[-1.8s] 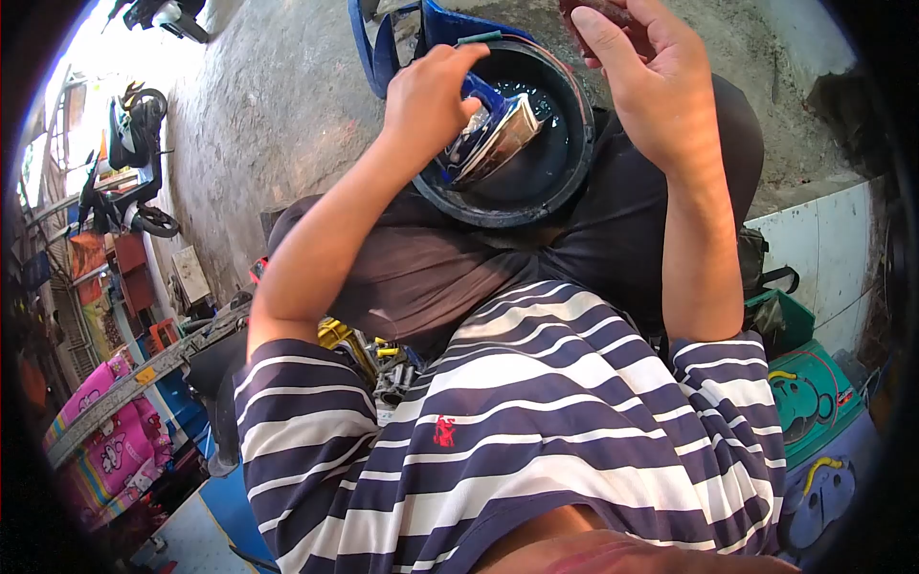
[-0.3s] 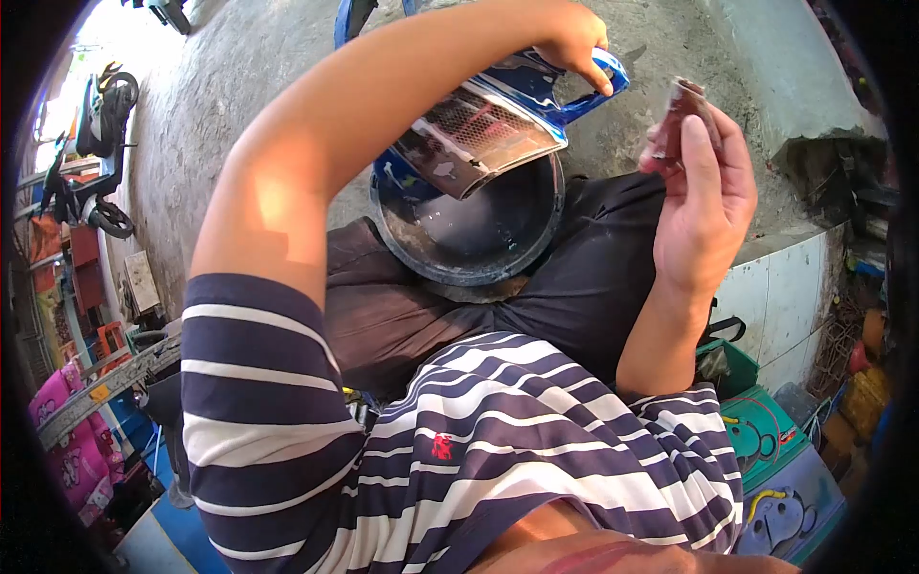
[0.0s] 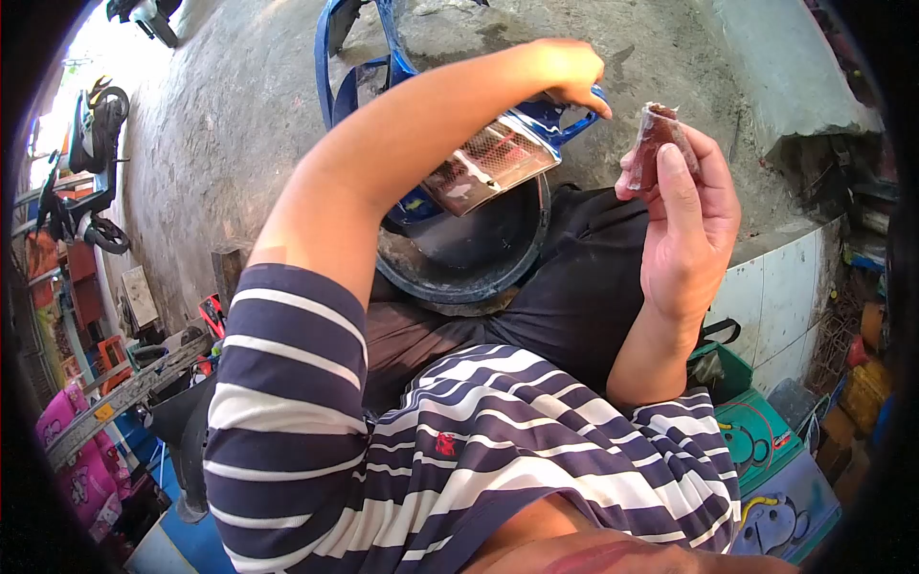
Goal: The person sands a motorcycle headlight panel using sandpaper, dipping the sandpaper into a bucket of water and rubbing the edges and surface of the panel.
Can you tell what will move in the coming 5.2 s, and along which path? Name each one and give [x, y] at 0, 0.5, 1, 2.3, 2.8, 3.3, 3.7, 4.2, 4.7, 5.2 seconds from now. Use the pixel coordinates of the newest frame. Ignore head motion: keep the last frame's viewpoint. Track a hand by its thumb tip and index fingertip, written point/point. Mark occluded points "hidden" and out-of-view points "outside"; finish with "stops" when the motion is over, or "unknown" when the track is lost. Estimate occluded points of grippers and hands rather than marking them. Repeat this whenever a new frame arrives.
blue motorcycle headlight panel: [488, 155] [472, 173] [449, 177] [395, 134] [426, 143] [421, 160] [433, 178] [413, 174] [412, 173] [406, 192]
folded brown sandpaper: [656, 143] [605, 152] [599, 153] [577, 174] [574, 167] [585, 169] [585, 168] [563, 167] [534, 172] [493, 179]
left hand: [594, 114]/[578, 89] [572, 106]/[575, 75] [415, 95]/[416, 81] [362, 95]/[349, 88] [415, 97]/[403, 90] [382, 103]/[380, 115] [399, 110]/[409, 122] [395, 133]/[388, 119] [413, 167]/[396, 146] [425, 198]/[416, 158]
right hand: [666, 150]/[648, 118] [607, 152]/[592, 124] [597, 154]/[585, 130] [576, 177]/[561, 144] [572, 169]/[563, 141] [581, 175]/[575, 149] [584, 172]/[575, 143] [559, 175]/[553, 149] [531, 174]/[526, 154] [482, 180]/[483, 166]

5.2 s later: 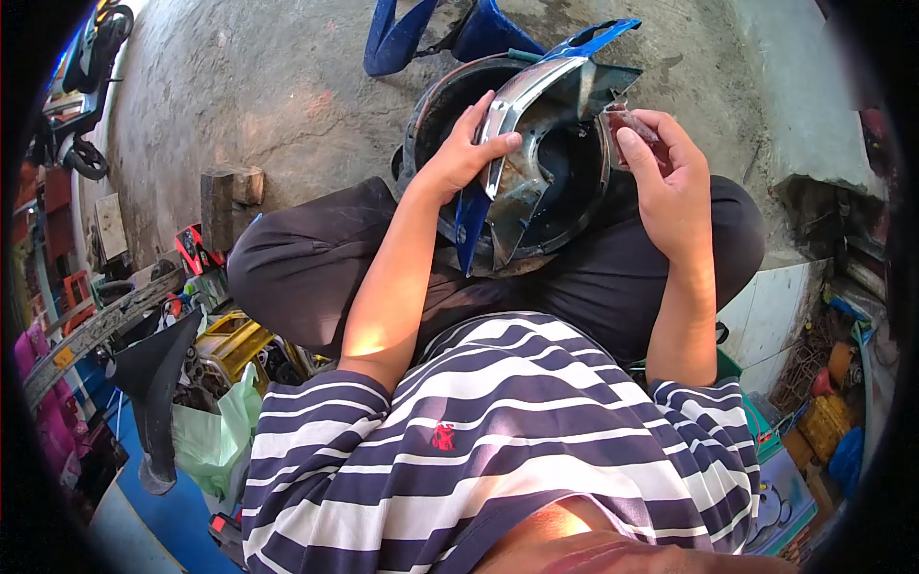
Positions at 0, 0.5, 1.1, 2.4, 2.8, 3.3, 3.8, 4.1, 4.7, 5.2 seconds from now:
blue motorcycle headlight panel: [520, 122] [538, 131] [495, 120] [516, 160] [522, 156] stops
folded brown sandpaper: [627, 135] [637, 137] [639, 137] [560, 155] [567, 168] [566, 159] [569, 171] [569, 180] [561, 173] [579, 163]
left hand: [520, 137]/[492, 97] [557, 164]/[536, 98] [486, 139]/[497, 83] [543, 214]/[534, 149] [544, 213]/[538, 150] stops
right hand: [620, 132]/[616, 120] [624, 138]/[621, 127] [626, 139]/[626, 127] [556, 161]/[556, 148] [563, 172]/[565, 160] [566, 172]/[567, 164] [566, 173]/[569, 165] [566, 185]/[568, 175] [561, 176]/[562, 165] [578, 163]/[581, 152]

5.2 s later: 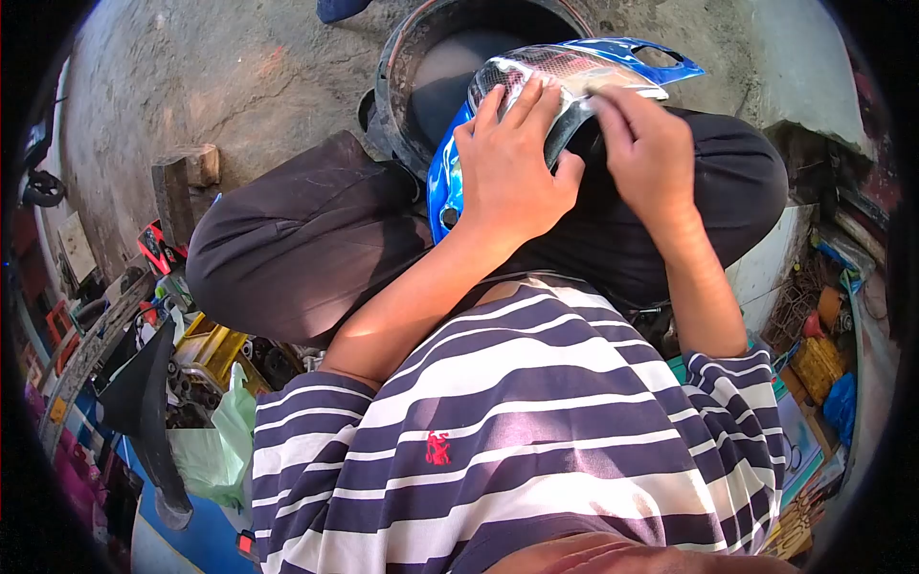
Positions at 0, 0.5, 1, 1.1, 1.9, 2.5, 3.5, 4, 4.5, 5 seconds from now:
blue motorcycle headlight panel: [533, 92] [537, 91] [545, 91] [542, 94] [546, 101] [556, 96] [554, 88] [556, 88] stops
folded brown sandpaper: [600, 98] [614, 99] [599, 115] [646, 93] [602, 103] [613, 101] [603, 108] [633, 88] [665, 86] [610, 108]
left hand: [556, 157]/[552, 87] [557, 153]/[551, 85] [547, 157]/[551, 102] [545, 154]/[547, 103] [550, 152]/[553, 98] [540, 137]/[552, 97] [562, 147]/[554, 91] [557, 168]/[557, 93] [558, 169]/[557, 92] [556, 159]/[563, 88]
right hand: [600, 97]/[602, 85] [609, 100]/[610, 89] [591, 120]/[596, 106] [632, 90]/[633, 81] [604, 92]/[603, 81] [598, 98]/[602, 89] [592, 103]/[590, 91] [617, 90]/[618, 85] [653, 81]/[649, 76] [606, 102]/[607, 92]

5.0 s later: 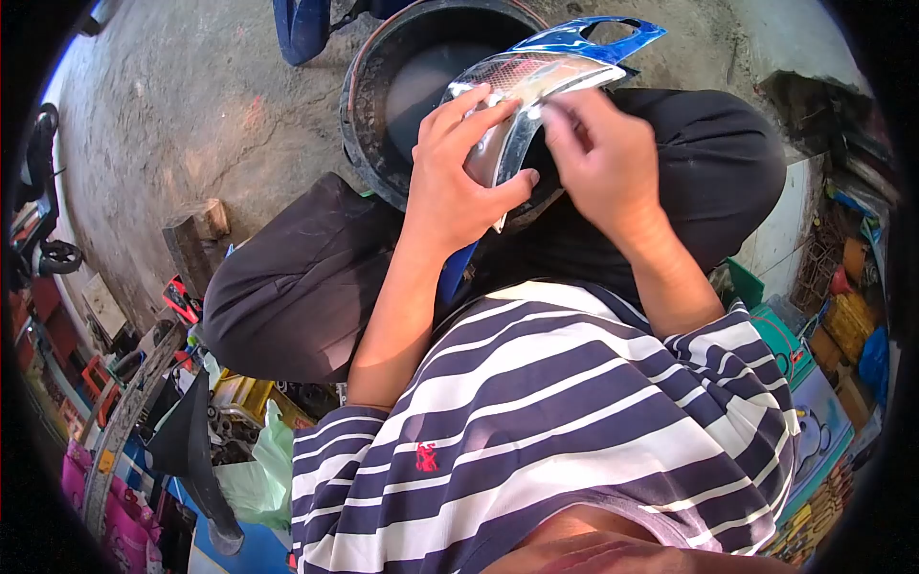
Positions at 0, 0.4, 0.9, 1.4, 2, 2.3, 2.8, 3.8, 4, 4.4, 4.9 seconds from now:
folded brown sandpaper: [564, 115] [630, 79] [619, 74] [573, 103] [618, 70] [626, 69] [609, 69] [573, 102] [555, 118] [606, 69] [551, 107]
right hand: [559, 109]/[558, 98] [604, 80]/[608, 77] [603, 78]/[606, 72] [573, 91]/[575, 87] [585, 81]/[585, 73] [609, 68]/[606, 61] [593, 76]/[591, 69] [565, 98]/[565, 90] [544, 119]/[542, 108] [592, 71]/[588, 65] [541, 110]/[540, 103]

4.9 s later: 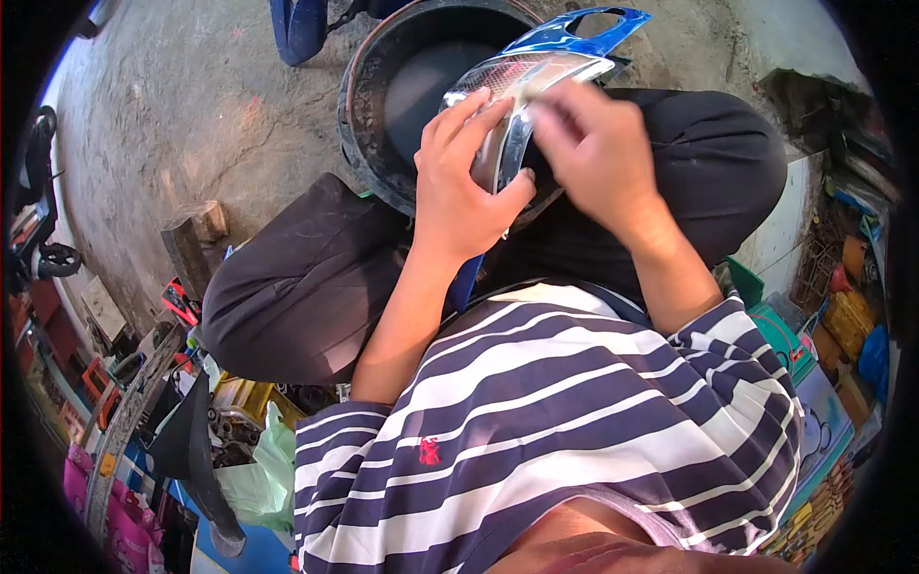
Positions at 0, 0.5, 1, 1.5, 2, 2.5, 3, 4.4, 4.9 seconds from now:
folded brown sandpaper: [551, 108] [546, 113] [598, 75] [603, 63] [610, 63] [569, 87] [534, 125] [606, 65] [562, 97]
right hand: [541, 111]/[540, 104] [535, 116]/[533, 109] [585, 74]/[582, 64] [567, 82]/[561, 70] [596, 58]/[588, 50] [567, 83]/[562, 74] [526, 129]/[521, 122] [592, 66]/[592, 63] [563, 87]/[557, 80]

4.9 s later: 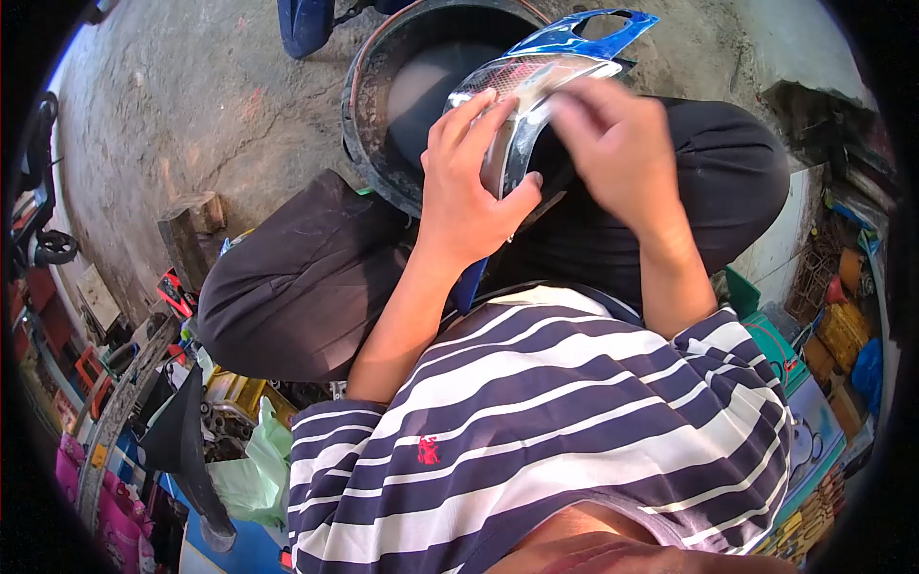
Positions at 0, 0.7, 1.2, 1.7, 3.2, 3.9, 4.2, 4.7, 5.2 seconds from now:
blue motorcycle headlight panel: [514, 102] [515, 103] [515, 100] [512, 102] [507, 110] [479, 103] [457, 95] [478, 88] [494, 88]
folded brown sandpaper: [572, 102] [611, 74] [620, 71] [603, 82] [602, 76] [598, 80] [579, 81] [598, 80] [608, 88]
left hand: [522, 180]/[510, 103] [523, 182]/[508, 103] [530, 182]/[510, 101] [523, 180]/[507, 102] [468, 112]/[454, 88] [461, 113]/[357, 72] [444, 116]/[339, 70] [482, 137]/[388, 59] [547, 178]/[536, 69]
right hand: [573, 92]/[567, 84] [592, 77]/[590, 65] [606, 73]/[605, 65] [588, 81]/[586, 70] [587, 77]/[586, 66] [590, 79]/[581, 66] [567, 78]/[557, 68] [589, 74]/[579, 63] [600, 89]/[595, 77]

